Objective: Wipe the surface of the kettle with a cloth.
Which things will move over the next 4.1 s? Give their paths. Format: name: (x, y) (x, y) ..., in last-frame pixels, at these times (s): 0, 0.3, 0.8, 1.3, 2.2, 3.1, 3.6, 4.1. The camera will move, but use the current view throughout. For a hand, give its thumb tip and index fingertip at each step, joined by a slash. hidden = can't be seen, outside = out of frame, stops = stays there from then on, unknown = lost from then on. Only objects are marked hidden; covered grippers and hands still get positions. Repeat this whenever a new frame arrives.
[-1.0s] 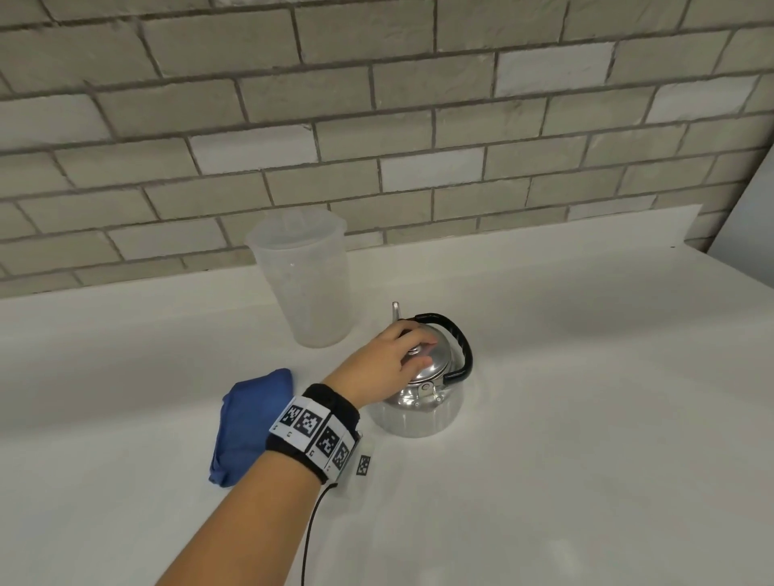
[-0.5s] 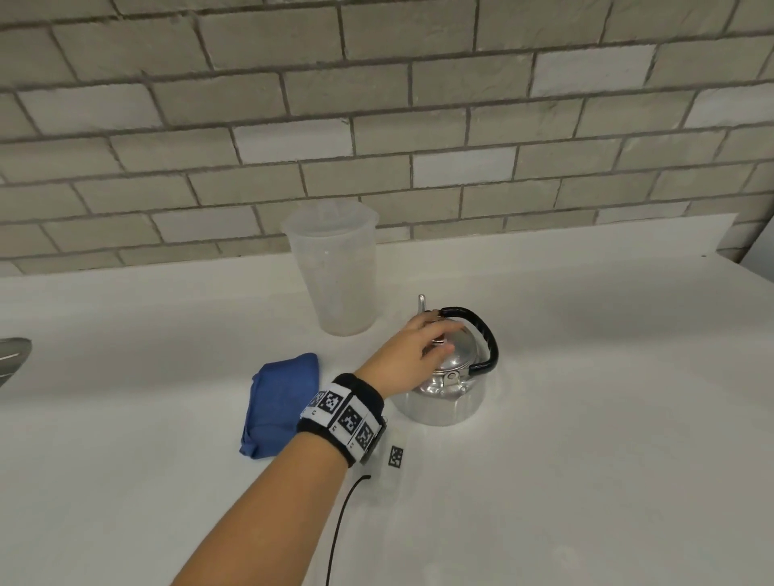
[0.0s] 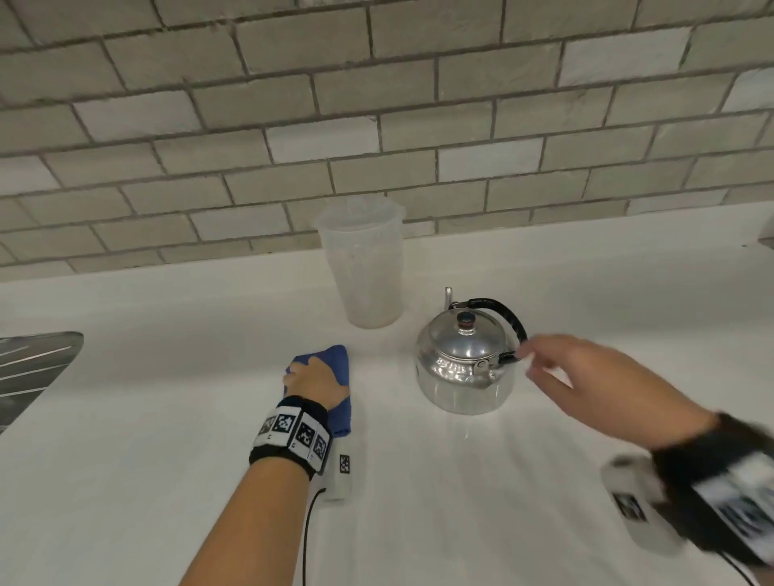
steel kettle with black handle: (467, 362) (467, 361) (466, 360) (439, 377) (432, 366) (434, 362) (434, 366) (451, 354)
blue cloth: (329, 384) (345, 390) (425, 342) (392, 363) (403, 370) (397, 367) (382, 377) (415, 355)
left hand: (345, 388)/(308, 362) (340, 362)/(335, 372) (432, 309)/(436, 315) (397, 325)/(415, 330) (383, 346)/(386, 334) (382, 337)/(390, 330) (370, 357)/(379, 361) (391, 335)/(395, 319)
right hand: (524, 368)/(506, 357) (517, 350)/(503, 322) (483, 344)/(473, 329) (399, 347)/(403, 326) (424, 280)/(415, 280) (455, 320)/(445, 309) (419, 307)/(422, 300) (411, 288)/(446, 282)

